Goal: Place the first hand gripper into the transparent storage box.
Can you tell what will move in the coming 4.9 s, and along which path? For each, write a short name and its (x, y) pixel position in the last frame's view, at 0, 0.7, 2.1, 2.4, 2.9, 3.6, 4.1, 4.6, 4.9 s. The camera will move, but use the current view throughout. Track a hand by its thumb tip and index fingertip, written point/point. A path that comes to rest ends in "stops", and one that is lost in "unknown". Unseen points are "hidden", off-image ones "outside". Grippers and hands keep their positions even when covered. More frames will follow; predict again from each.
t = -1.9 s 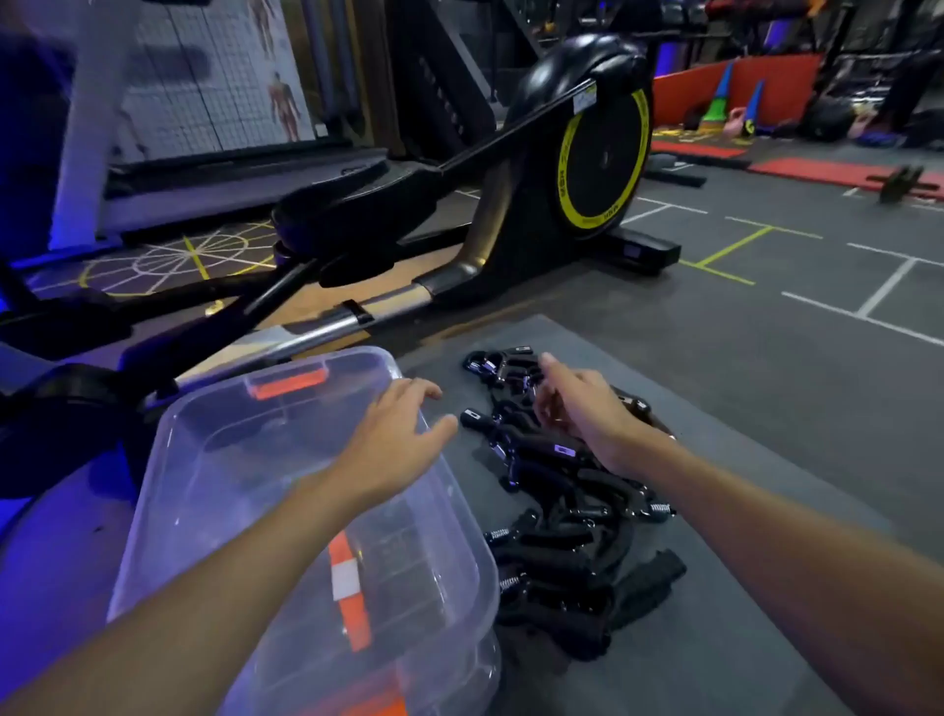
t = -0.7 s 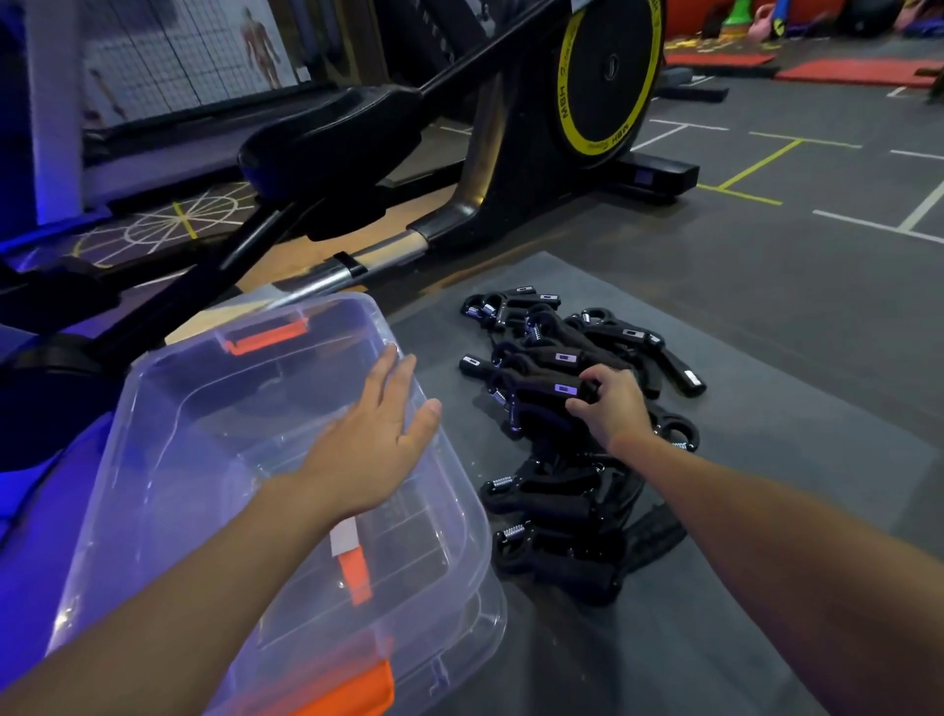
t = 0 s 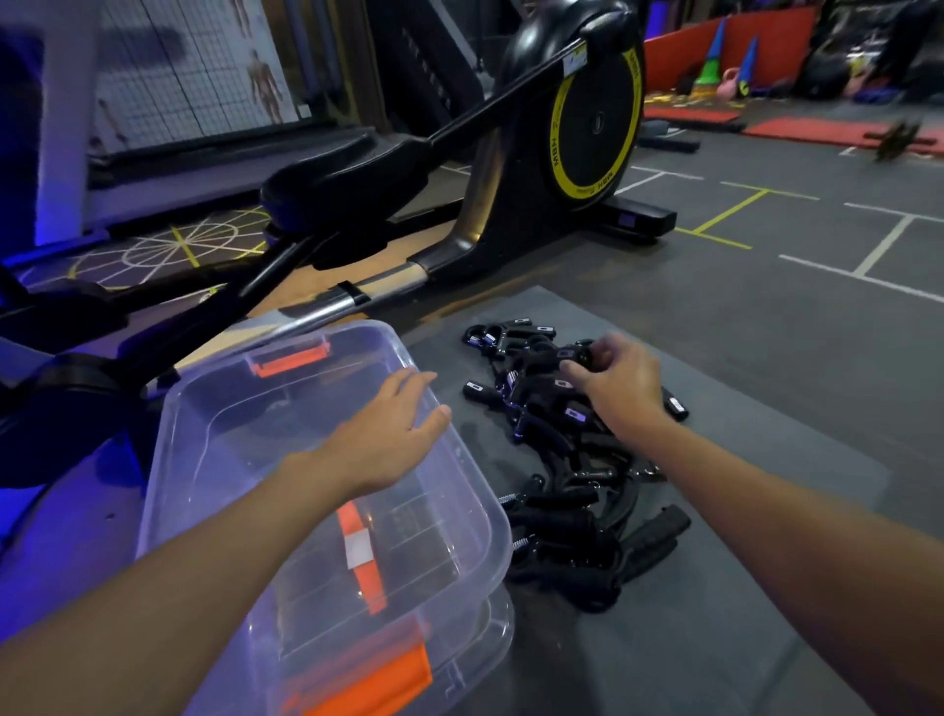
black hand gripper: (549, 375) (344, 352) (212, 415) (264, 412) (295, 436) (308, 456) (305, 455) stops
left hand: (450, 403)/(437, 371) (272, 416)/(283, 367) (175, 399)/(177, 406) (185, 385)/(187, 386) (172, 443)/(177, 387) (172, 459)/(168, 392) (171, 462)/(167, 393) (156, 470)/(163, 400) (158, 467)/(165, 397)
right hand: (563, 362)/(584, 362) (405, 317)/(429, 315) (269, 379)/(242, 351) (309, 379)/(294, 365) (330, 421)/(320, 408) (343, 447)/(345, 425) (333, 445)/(341, 421) (329, 437)/(342, 424) (331, 449)/(351, 427)

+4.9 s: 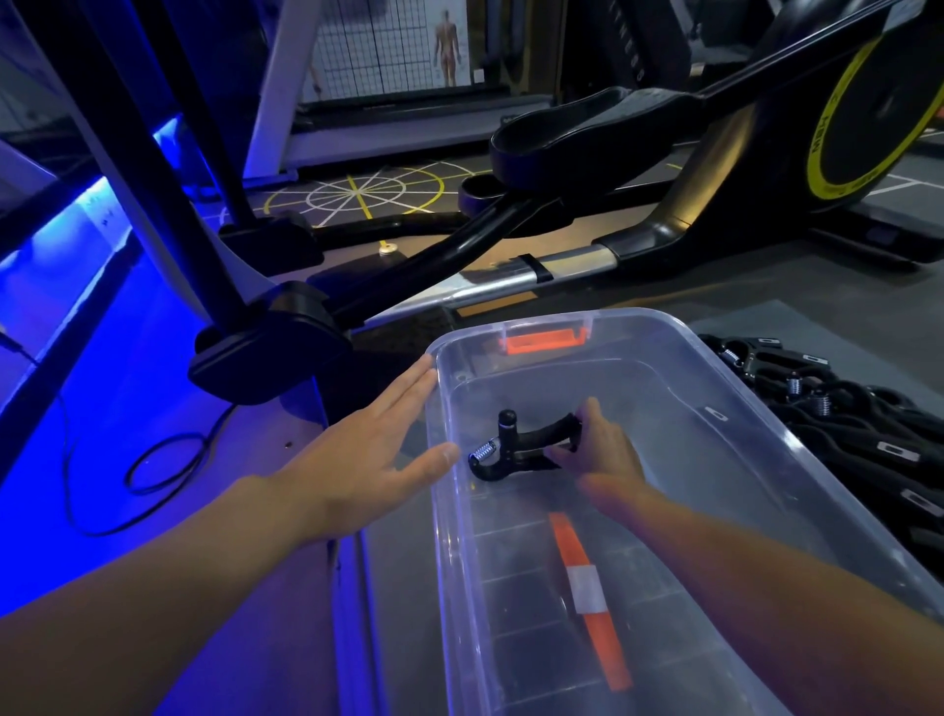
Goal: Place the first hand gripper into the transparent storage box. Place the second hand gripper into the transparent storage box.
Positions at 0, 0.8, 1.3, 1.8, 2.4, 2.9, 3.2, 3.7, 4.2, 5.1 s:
black hand gripper: hidden hidden hidden hidden (864, 462) (831, 461) (826, 456) outside (912, 377) (747, 479)
left hand: (456, 453)/(443, 359) (460, 454)/(449, 359) (463, 454)/(448, 361) (577, 357)/(549, 316) (879, 496)/(779, 408) (852, 483)/(808, 402) (845, 480)/(802, 402) (906, 434)/(841, 344) (814, 510)/(910, 361) (692, 417)/(682, 369)
right hand: (549, 450)/(578, 430) (542, 460)/(568, 430) (545, 461)/(576, 425) (657, 401)/(670, 381) (912, 482)/(927, 460) (880, 509)/(879, 464) (882, 486)/(881, 459) outside outside (917, 483)/outside

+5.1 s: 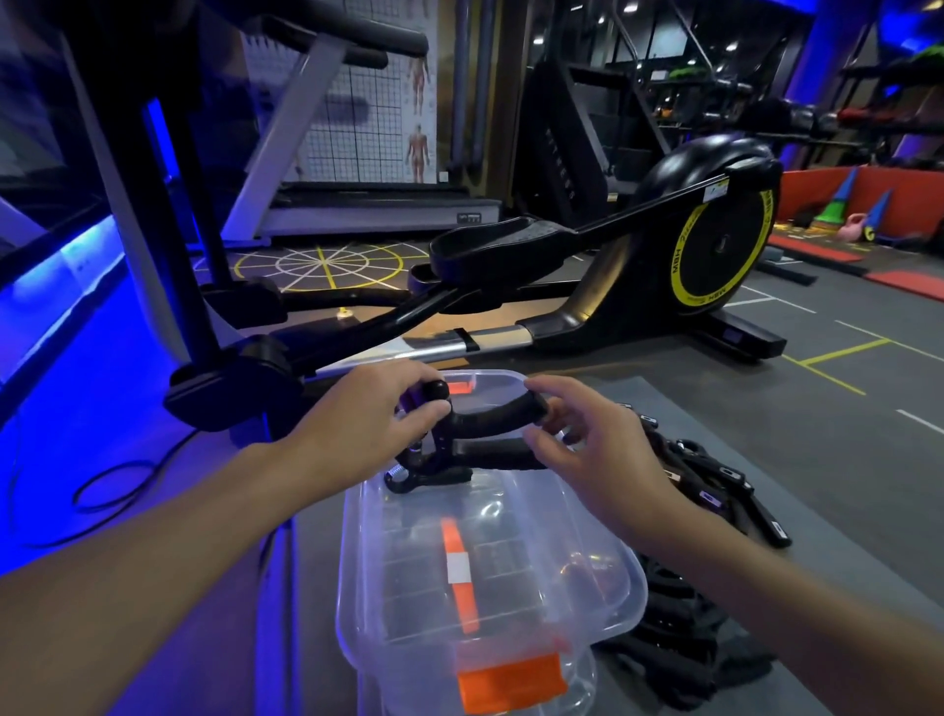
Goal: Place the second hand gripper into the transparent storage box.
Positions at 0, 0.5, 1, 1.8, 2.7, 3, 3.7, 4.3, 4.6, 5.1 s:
black hand gripper: (475, 433) (455, 435) (433, 434) (426, 476) stops
left hand: (448, 402)/(452, 385) (438, 413)/(441, 402) (410, 414)/(408, 387) (379, 449)/(369, 399) (379, 450)/(370, 401) (380, 451)/(370, 401) (387, 453)/(371, 401) (450, 406)/(453, 384) (580, 486)/(570, 445) (659, 588)/(630, 515)
right hand: (529, 431)/(521, 384) (495, 413)/(494, 385) (467, 414)/(470, 402) (453, 468)/(460, 457) (442, 494)/(460, 445) (444, 494)/(460, 446) (445, 493)/(460, 447) (501, 427)/(507, 379) (656, 480)/(668, 444) (657, 619)/(683, 568)

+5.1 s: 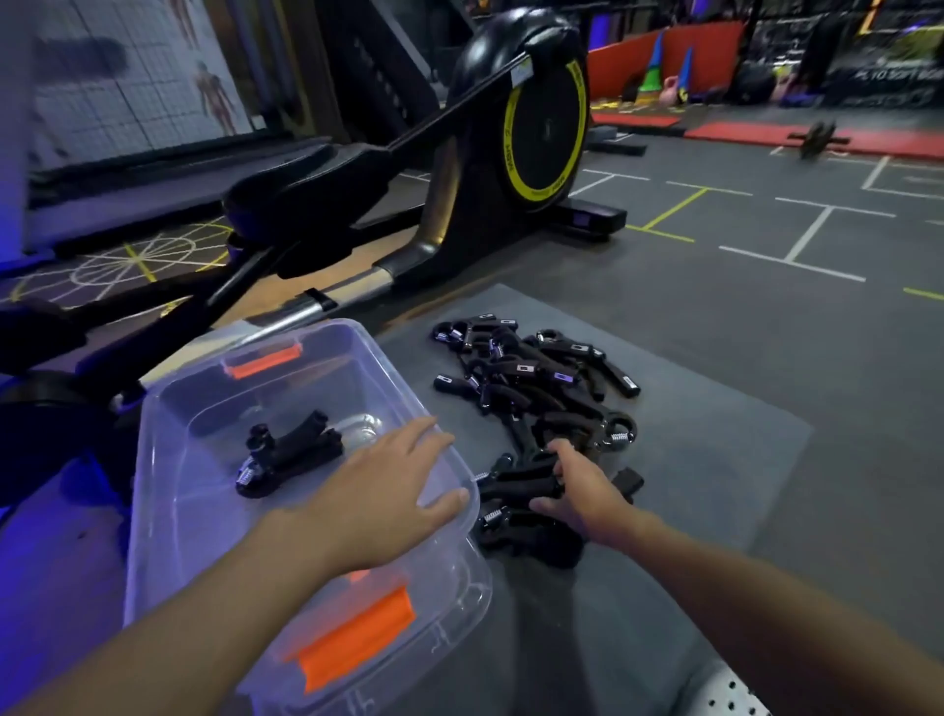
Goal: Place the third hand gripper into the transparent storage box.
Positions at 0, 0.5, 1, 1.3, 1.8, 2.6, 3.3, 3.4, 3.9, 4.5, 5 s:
black hand gripper: (522, 481) (521, 474) (483, 356) (343, 334) (191, 362) (149, 386) (222, 447) (239, 447) (249, 462) stops
left hand: (468, 491)/(457, 427) (462, 486)/(456, 428) (409, 405)/(414, 380) (300, 345)/(311, 317) (245, 369)/(206, 285) (237, 396)/(187, 342) (161, 459)/(154, 415) (164, 464)/(159, 422) (160, 477)/(169, 429) (173, 473)/(169, 425) (174, 472)/(170, 425)
right hand: (528, 505)/(545, 450) (524, 475)/(536, 433) (501, 358)/(531, 292) (433, 342)/(431, 261) (332, 385)/(295, 294) (281, 329)/(282, 314) (307, 400)/(313, 391) (316, 409)/(323, 404) (314, 434)/(320, 427) (317, 453)/(323, 434) (312, 455)/(321, 433)

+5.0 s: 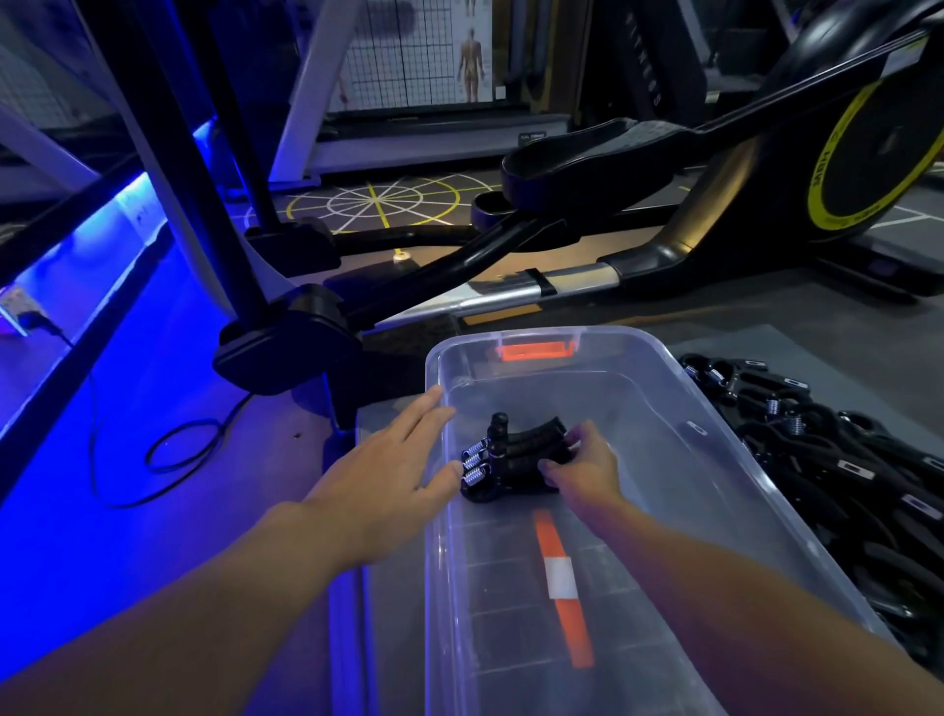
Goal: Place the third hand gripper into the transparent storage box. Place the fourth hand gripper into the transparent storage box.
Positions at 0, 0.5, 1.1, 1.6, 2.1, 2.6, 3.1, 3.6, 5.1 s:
black hand gripper: outside outside outside outside outside outside outside outside (748, 524)
left hand: (461, 462)/(459, 401) (460, 465)/(442, 390) (449, 470)/(442, 395) (461, 464)/(453, 399) (691, 452)/(687, 419) (846, 600)/(792, 513) (859, 606)/(810, 521) (850, 603)/(813, 544) (624, 426)/(646, 390)
right hand: (543, 468)/(564, 449) (540, 474)/(562, 453) (537, 471)/(563, 454) (563, 456)/(583, 431) (778, 416)/(794, 402) (881, 666)/(922, 655) outside/(915, 682) outside (760, 445)/(750, 417)

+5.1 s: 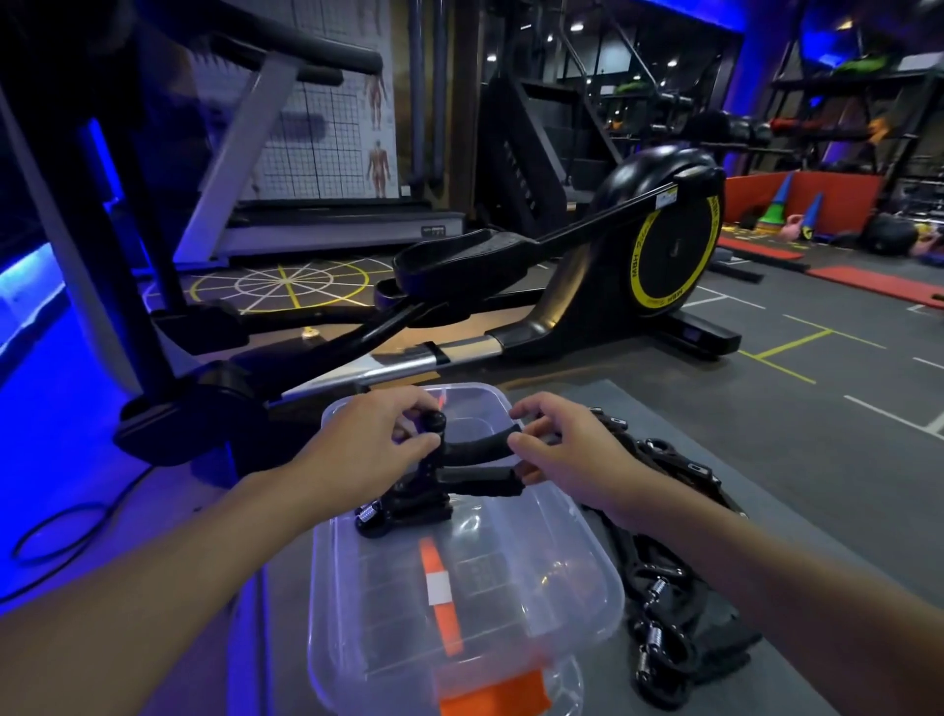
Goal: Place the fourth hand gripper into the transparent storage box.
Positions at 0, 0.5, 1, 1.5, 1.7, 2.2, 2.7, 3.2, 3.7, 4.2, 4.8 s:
black hand gripper: (460, 461) (442, 459) (406, 492) (389, 499) (391, 505) (393, 506) (395, 509) (394, 505) (393, 504) (387, 504) hidden
left hand: (437, 436)/(445, 412) (423, 427)/(433, 405) (354, 483)/(351, 434) (348, 476)/(336, 429) (347, 477)/(335, 431) (343, 478)/(336, 429) (344, 477)/(335, 428) (345, 478)/(336, 428) (346, 478)/(336, 428) (353, 472)/(346, 430) (564, 484)/(554, 452)
right hand: (511, 440)/(505, 424) (495, 440)/(489, 429) (464, 480)/(453, 474) (441, 493)/(427, 488) (443, 504)/(431, 496) (422, 513)/(441, 479) (397, 511)/(454, 507) (393, 538)/(438, 485) (400, 528)/(455, 489) (426, 501)/(475, 474) (619, 468)/(631, 446)

